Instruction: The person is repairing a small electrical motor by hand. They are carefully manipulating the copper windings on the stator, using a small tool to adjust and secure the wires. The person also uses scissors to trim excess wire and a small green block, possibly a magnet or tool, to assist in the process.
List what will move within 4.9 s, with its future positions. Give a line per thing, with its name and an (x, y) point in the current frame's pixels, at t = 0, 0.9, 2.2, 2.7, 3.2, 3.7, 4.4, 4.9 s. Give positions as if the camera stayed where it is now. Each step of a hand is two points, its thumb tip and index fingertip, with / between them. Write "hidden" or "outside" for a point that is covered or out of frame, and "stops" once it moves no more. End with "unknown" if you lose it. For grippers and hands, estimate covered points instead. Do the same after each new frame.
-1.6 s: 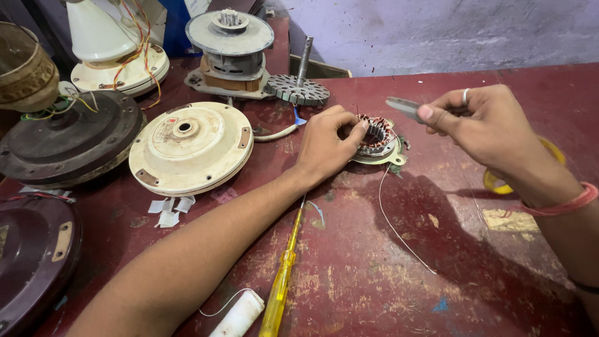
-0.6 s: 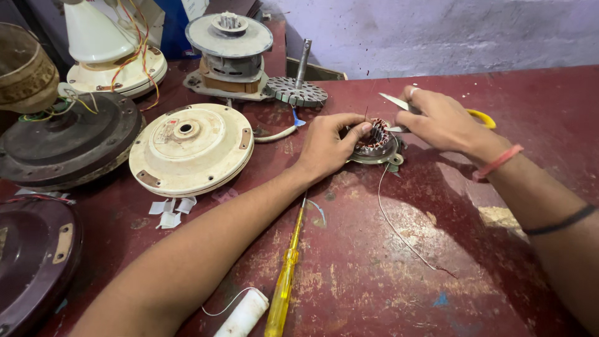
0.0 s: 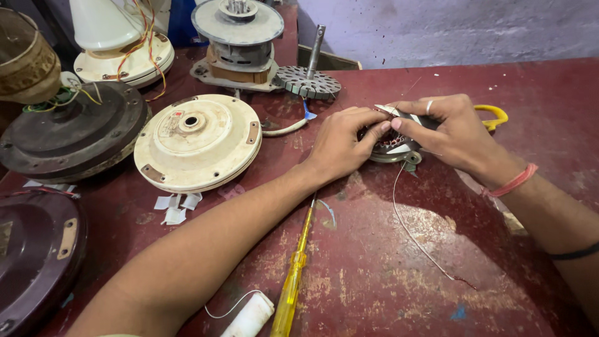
yellow-handled scissors: (440, 129) (455, 125) (496, 117) (465, 137) (453, 141) (509, 105) (479, 117) (564, 82)
left hand: (386, 127)/(387, 118) (385, 129)/(387, 123) (385, 125)/(388, 118) (386, 126)/(388, 116) (384, 128)/(389, 117) (384, 126)/(391, 124) (389, 132)/(395, 129) (381, 128)/(389, 124)
right hand: (398, 125)/(391, 106) (412, 111)/(409, 107) (444, 68)/(441, 88) (409, 120)/(416, 128) (398, 119)/(401, 127) (436, 98)/(443, 86) (401, 137)/(407, 118) (538, 43)/(516, 62)

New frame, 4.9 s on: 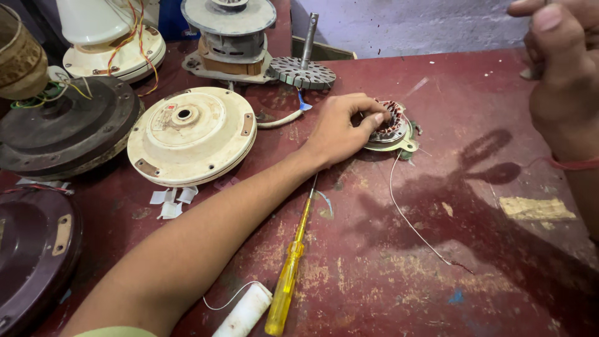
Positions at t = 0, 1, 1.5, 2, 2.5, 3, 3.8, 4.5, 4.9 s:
yellow-handled scissors: (562, 61) (500, 104) (500, 102) (491, 113) (465, 117) (454, 124) (465, 121) (448, 136) (502, 117)
small motor stator with copper windings: (387, 127) (386, 126) (364, 132) (370, 131) (361, 140) stops
left hand: (376, 116)/(384, 112) (382, 138)/(364, 131) (336, 54)/(347, 47) (363, 113)/(371, 101) (370, 113)/(372, 108) (385, 119)/(386, 112) (386, 113)/(388, 108) (385, 109)/(389, 105) (385, 108)/(389, 106)
right hand: (535, 21)/(512, 42) (446, 71)/(460, 78) (440, 70)/(439, 58) (425, 92)/(421, 86) (409, 101)/(410, 92) (392, 111)/(396, 102) (417, 88)/(415, 81) (393, 105)/(392, 101) (470, 46)/(469, 46)

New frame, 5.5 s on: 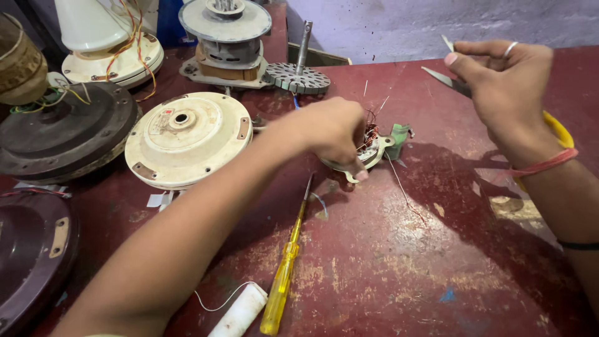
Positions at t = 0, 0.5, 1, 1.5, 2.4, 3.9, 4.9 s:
yellow-handled scissors: (496, 103) (485, 105) (480, 108) (475, 109) (471, 111) (432, 129) (454, 116)
small motor stator with copper windings: (359, 145) (363, 141) (362, 139) (363, 139) (368, 141) (375, 147) (379, 146)
left hand: (358, 175)/(347, 151) (334, 147)/(348, 141) (361, 133)/(319, 139) (360, 134)/(329, 152) (346, 117)/(342, 115) (373, 127)/(381, 123) (373, 131)/(381, 131)
right hand: (454, 57)/(455, 48) (442, 67)/(443, 58) (433, 76)/(434, 67) (430, 79)/(430, 71) (418, 85)/(418, 74) (382, 120)/(378, 107) (405, 123)/(398, 103)

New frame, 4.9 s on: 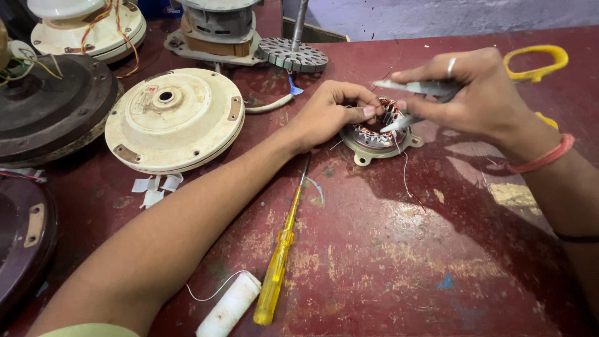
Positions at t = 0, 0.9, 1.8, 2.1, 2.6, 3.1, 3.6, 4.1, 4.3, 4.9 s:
yellow-handled scissors: (459, 96) (533, 60) (475, 97) (509, 73) (453, 96) (479, 82) (458, 114) (450, 119) (500, 101) (478, 81)
left hand: (372, 113)/(380, 112) (375, 107)/(380, 104) (372, 105)/(378, 96) (371, 109)/(378, 100) (371, 114)/(380, 105) (373, 113)/(377, 109) (373, 105)/(374, 99) (374, 108)/(375, 101) (371, 108)/(374, 100) (371, 117)/(379, 112)
right hand: (406, 104)/(400, 82) (463, 45)/(458, 36) (421, 65)/(420, 61) (453, 47)/(451, 39) (391, 118)/(386, 102) (412, 94)/(414, 84) (403, 101)/(401, 91) (395, 92)/(395, 94) (451, 39)/(448, 42) (402, 110)/(407, 91)

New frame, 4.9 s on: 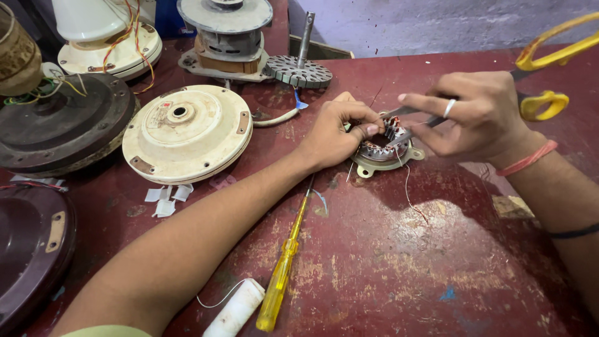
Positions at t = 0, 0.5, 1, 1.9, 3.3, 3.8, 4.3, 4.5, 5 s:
yellow-handled scissors: (477, 95) (466, 103) (482, 93) (449, 129) (448, 119) (505, 90) (506, 89) (485, 97) (459, 114)
left hand: (375, 130)/(382, 125) (371, 132)/(380, 129) (370, 130)/(380, 131) (376, 121)/(377, 114) (375, 123)/(378, 127) (377, 123)/(382, 125) (376, 135)/(333, 136) (370, 134)/(338, 131) (376, 139)/(341, 120)
right hand: (404, 124)/(408, 105) (391, 137)/(393, 120) (400, 136)/(405, 118) (391, 119)/(400, 120) (388, 124)/(396, 117) (450, 65)/(448, 77) (451, 56)/(453, 58) (434, 79)/(438, 77) (398, 124)/(405, 108)

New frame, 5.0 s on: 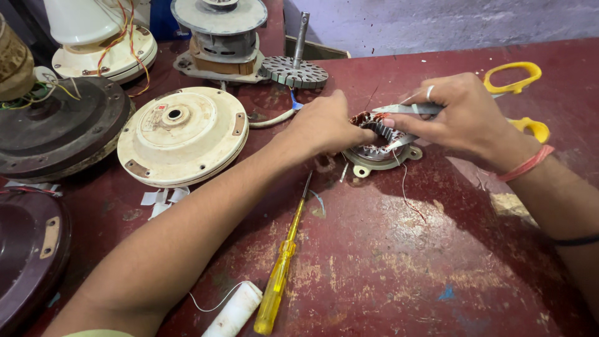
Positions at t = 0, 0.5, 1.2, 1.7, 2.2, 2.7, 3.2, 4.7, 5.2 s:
yellow-handled scissors: (454, 112) (450, 118) (511, 102) (446, 124) (439, 126) (464, 112) (501, 105) (488, 110) (453, 124)
left hand: (372, 139)/(337, 120) (376, 121)/(372, 106) (370, 109)/(370, 108) (372, 113)/(370, 109) stops
right hand: (393, 124)/(400, 107) (385, 118)/(394, 104) (449, 60)/(457, 70) (389, 109)/(401, 109) (386, 104)/(390, 108) (412, 76)/(417, 96) (443, 63)/(447, 80) (421, 94)/(431, 104) (390, 110)/(406, 116)

